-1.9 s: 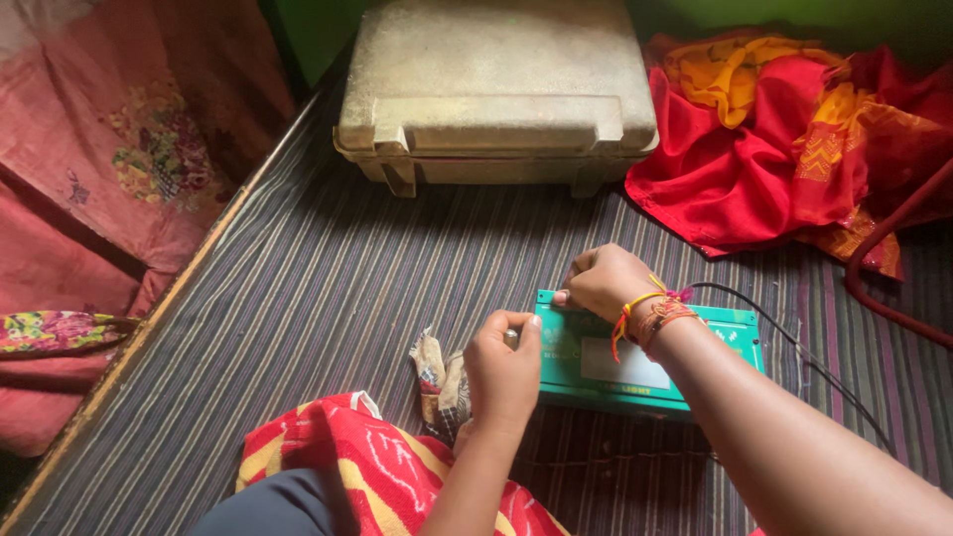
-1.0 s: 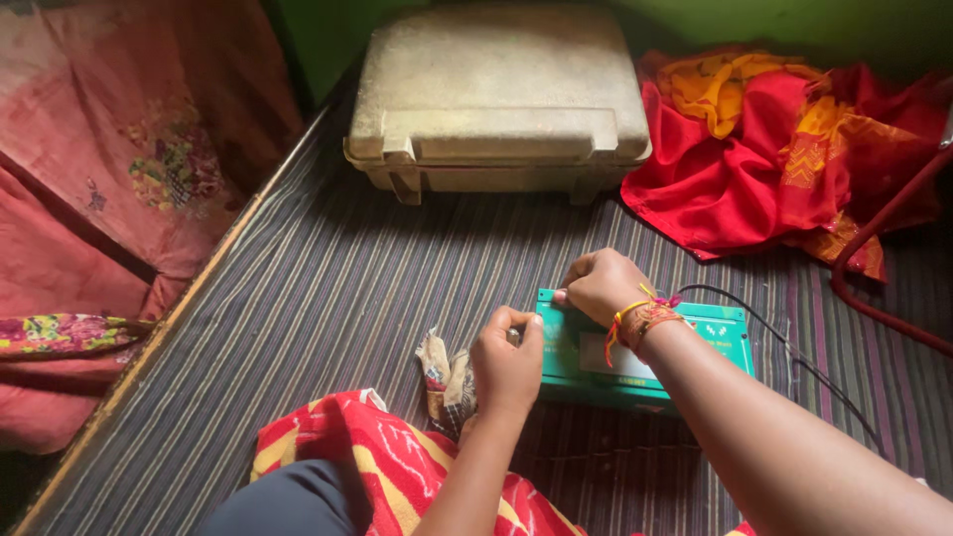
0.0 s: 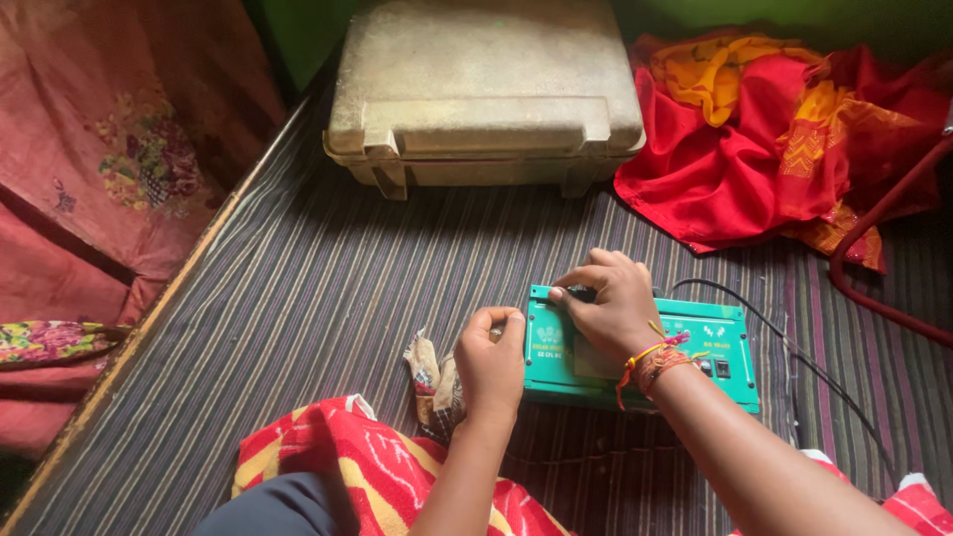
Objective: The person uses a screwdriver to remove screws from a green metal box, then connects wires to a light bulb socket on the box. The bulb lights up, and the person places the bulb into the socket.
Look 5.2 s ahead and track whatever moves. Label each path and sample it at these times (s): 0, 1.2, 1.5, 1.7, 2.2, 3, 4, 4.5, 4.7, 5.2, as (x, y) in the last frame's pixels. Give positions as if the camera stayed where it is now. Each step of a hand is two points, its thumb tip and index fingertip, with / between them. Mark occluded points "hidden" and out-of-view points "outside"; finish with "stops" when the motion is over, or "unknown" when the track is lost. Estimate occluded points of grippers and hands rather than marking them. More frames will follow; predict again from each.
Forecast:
small yellow screwdriver: (496, 333) (497, 333) (501, 331) (503, 333) (502, 330) (501, 313) (505, 304) (518, 298) (521, 301) (529, 305)
left hand: (516, 313)/(518, 316) (517, 320)/(520, 325) (519, 315)/(521, 319) (524, 315)/(525, 322) (521, 315)/(524, 323) (530, 300)/(525, 294) (540, 287)/(541, 282) (544, 294)/(547, 284) (547, 290)/(546, 279) (549, 289)/(548, 281)
right hand: (553, 295)/(559, 292) (553, 292)/(556, 286) (555, 288)/(560, 284) (558, 286)/(562, 282) (556, 290)/(557, 290) (562, 302)/(558, 295) (543, 322)/(561, 290) (543, 315)/(563, 289) (545, 316)/(564, 290) (551, 311)/(563, 286)

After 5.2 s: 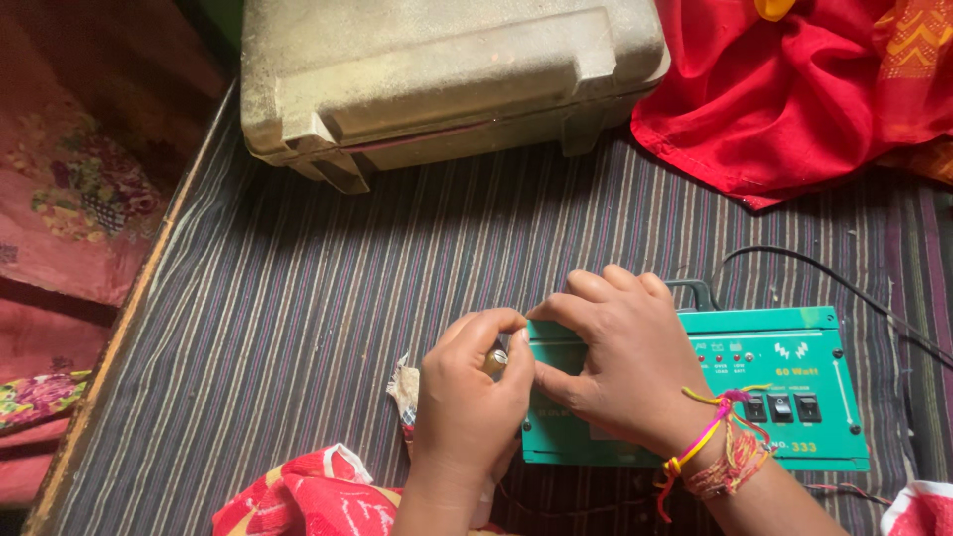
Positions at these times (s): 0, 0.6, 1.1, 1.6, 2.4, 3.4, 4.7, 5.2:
small yellow screwdriver: (496, 362) (493, 355) (488, 350) (498, 348) (489, 349) (467, 357) (496, 346) (436, 335)
left hand: (523, 334)/(520, 321) (528, 330)/(520, 327) (520, 334)/(518, 327) (525, 326)/(517, 327) (522, 332)/(513, 333) (502, 330)/(502, 305) (525, 326)/(515, 326) (473, 317)/(461, 307)
right hand: (528, 368)/(543, 325) (530, 368)/(545, 330) (526, 371)/(544, 328) (526, 365)/(544, 328) (539, 342)/(538, 329) stops

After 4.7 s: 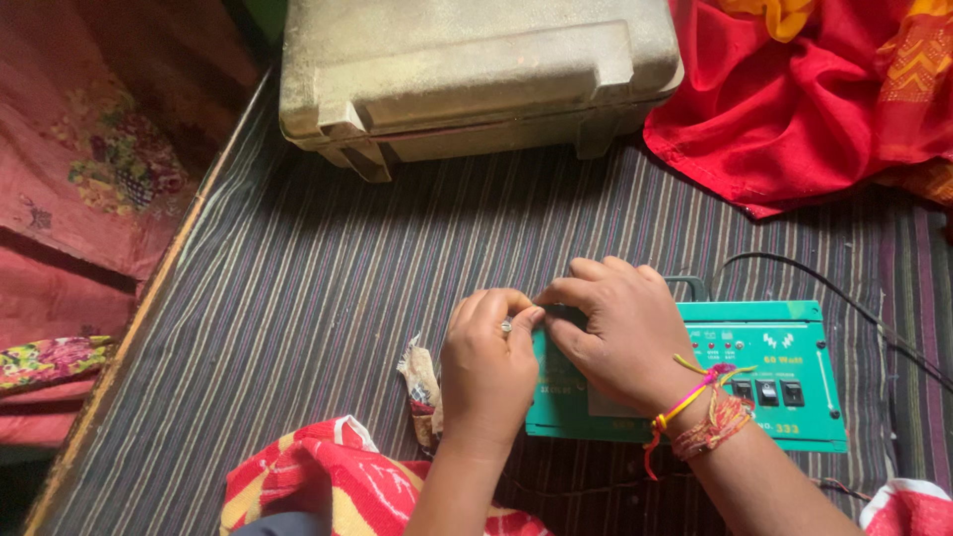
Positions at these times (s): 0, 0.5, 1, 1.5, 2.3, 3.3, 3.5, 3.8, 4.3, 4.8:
small yellow screwdriver: (506, 326) (450, 313) (503, 283) (517, 303) (525, 297) (545, 301) (543, 297) (544, 296) hidden hidden
left hand: (534, 309)/(525, 309) (486, 298)/(475, 289) (502, 279)/(499, 239) (500, 294)/(505, 255) (512, 290)/(511, 255) (538, 311)/(545, 278) (533, 309)/(543, 277) (534, 302)/(540, 270) (537, 298)/(565, 257) (565, 308)/(595, 259)

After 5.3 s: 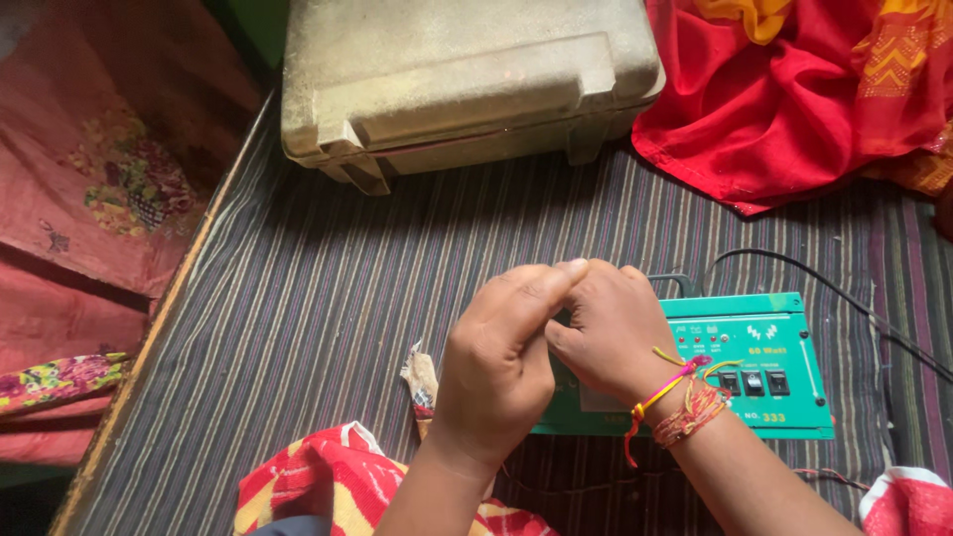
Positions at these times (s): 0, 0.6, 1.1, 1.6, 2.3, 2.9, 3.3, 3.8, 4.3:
small yellow screwdriver: hidden hidden (513, 284) (522, 301) (505, 302) (502, 311) (434, 319) (673, 442) (704, 424)
left hand: (541, 309)/(571, 256) (529, 279)/(533, 252) (529, 284)/(540, 243) (518, 287)/(547, 244) (503, 303)/(529, 261) (490, 293)/(487, 241) (440, 294)/(447, 266) (717, 440)/(709, 394) (765, 418)/(764, 414)
right hand: (542, 324)/(549, 307) (541, 323)/(543, 311) (537, 323)/(543, 307) (539, 326)/(543, 310) (536, 326)/(543, 314) (535, 333)/(540, 323) (700, 235)/(692, 192) (787, 404)/(764, 346) (775, 381)/(750, 321)

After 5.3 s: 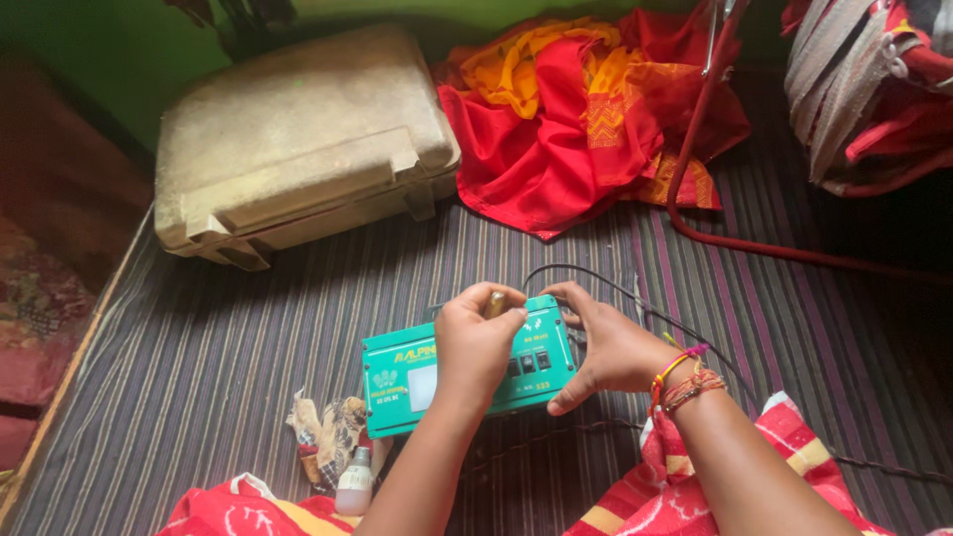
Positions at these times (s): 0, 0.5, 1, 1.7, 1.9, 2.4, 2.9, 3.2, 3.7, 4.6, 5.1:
small yellow screwdriver: (496, 304) (530, 288) (539, 286) (533, 295) (536, 299) (536, 297) (540, 304) (539, 301) (543, 302) (549, 292) (540, 298)
left hand: (520, 307)/(520, 299) (547, 291)/(544, 284) (550, 294)/(537, 283) (556, 304)/(548, 291) (553, 304)/(551, 292) (557, 296)/(542, 290) (559, 300)/(556, 296) (559, 296)/(550, 294) (550, 301)/(550, 296) (552, 294)/(545, 296) (549, 295)/(540, 292)

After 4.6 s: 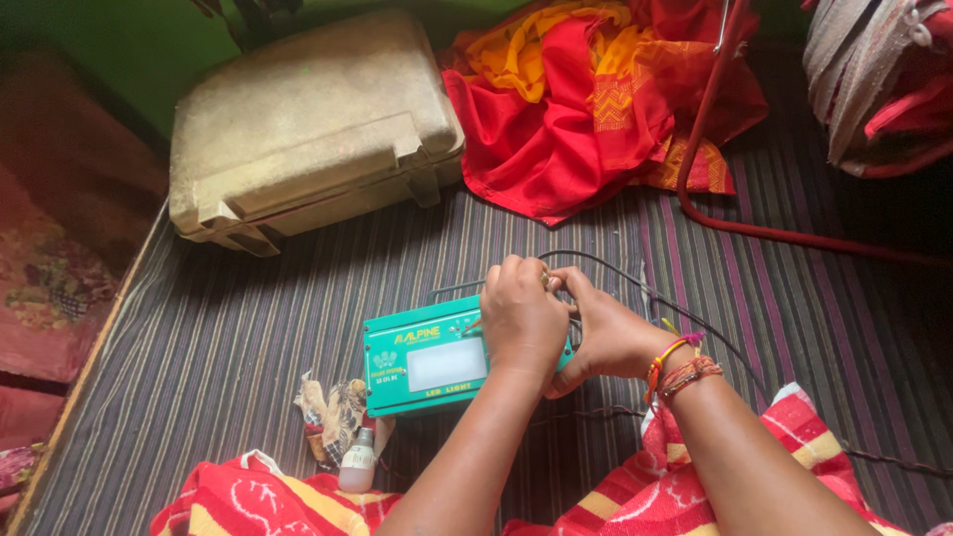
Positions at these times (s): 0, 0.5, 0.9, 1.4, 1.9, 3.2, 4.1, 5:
small yellow screwdriver: (549, 280) (540, 285) (561, 293) (488, 266) (515, 253) (527, 249) (561, 250) (558, 255)
left hand: (553, 282)/(546, 283) (548, 282)/(540, 279) (554, 293)/(552, 286) (507, 264)/(497, 252) (520, 242)/(501, 226) (552, 247)/(526, 232) (575, 250)/(579, 210) (552, 240)/(567, 203)

